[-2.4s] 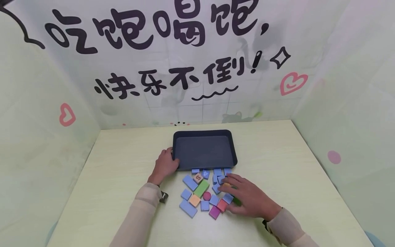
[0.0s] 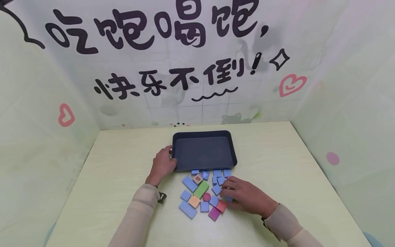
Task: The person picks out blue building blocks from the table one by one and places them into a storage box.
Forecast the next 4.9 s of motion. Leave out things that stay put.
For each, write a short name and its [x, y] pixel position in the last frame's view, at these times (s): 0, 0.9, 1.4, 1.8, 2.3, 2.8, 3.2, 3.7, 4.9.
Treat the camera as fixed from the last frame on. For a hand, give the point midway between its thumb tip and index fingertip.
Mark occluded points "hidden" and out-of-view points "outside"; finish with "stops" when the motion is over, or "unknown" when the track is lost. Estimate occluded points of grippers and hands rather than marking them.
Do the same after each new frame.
small blue square block: [228, 198] [221, 179] [215, 156] stops
right hand: [218, 201] [214, 179] [207, 157] [206, 158] [206, 162] [204, 158] [199, 165] [199, 183] [204, 184]

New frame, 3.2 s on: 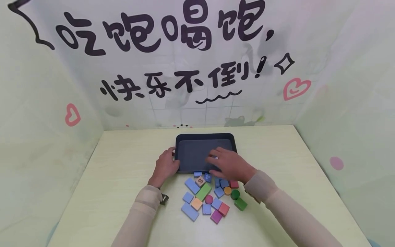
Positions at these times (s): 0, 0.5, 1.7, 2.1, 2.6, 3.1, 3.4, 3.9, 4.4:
small blue square block: [217, 183] hidden hidden hidden hidden hidden hidden [205, 161] [203, 162]
right hand: [203, 167] [203, 185] [207, 186] [207, 186] [207, 184] [207, 176] [203, 169] [197, 160] [196, 161]

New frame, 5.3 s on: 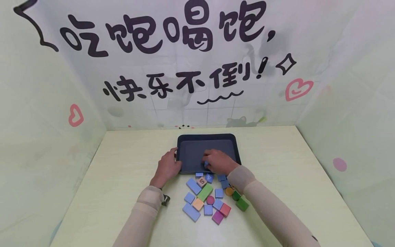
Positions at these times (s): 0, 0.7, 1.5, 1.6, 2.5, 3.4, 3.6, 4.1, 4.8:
long blue rectangular block: [191, 213] [191, 213] [191, 213] [191, 213] [190, 216] [191, 199] [195, 186] [211, 162] [229, 156]
right hand: [198, 165] [187, 179] [186, 216] [186, 216] [182, 218] [184, 201] [187, 188] [202, 160] [221, 156]

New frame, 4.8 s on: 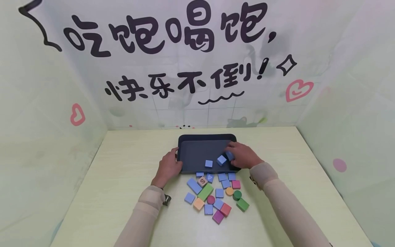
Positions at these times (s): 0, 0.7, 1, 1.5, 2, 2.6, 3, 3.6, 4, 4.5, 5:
right hand: [222, 156] [222, 159] [220, 156] [198, 164] [178, 195] [178, 200] [179, 199] [177, 193] [183, 180] [192, 164] [200, 156]

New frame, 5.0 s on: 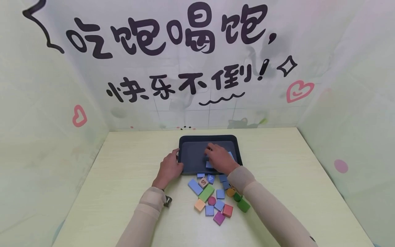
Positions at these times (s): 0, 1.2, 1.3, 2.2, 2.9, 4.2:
long blue rectangular block: [196, 187] [196, 187] [196, 187] [196, 187] hidden [188, 193]
right hand: [201, 157] [198, 160] [195, 163] [185, 187] [185, 186] [182, 190]

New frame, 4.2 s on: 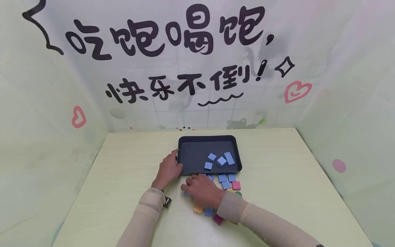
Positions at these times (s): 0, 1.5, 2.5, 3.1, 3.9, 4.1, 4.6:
long blue rectangular block: [188, 193] [187, 180] [193, 162] [193, 164] stops
right hand: [181, 190] [181, 180] [186, 162] [187, 164] [190, 167] [192, 171] [200, 188]

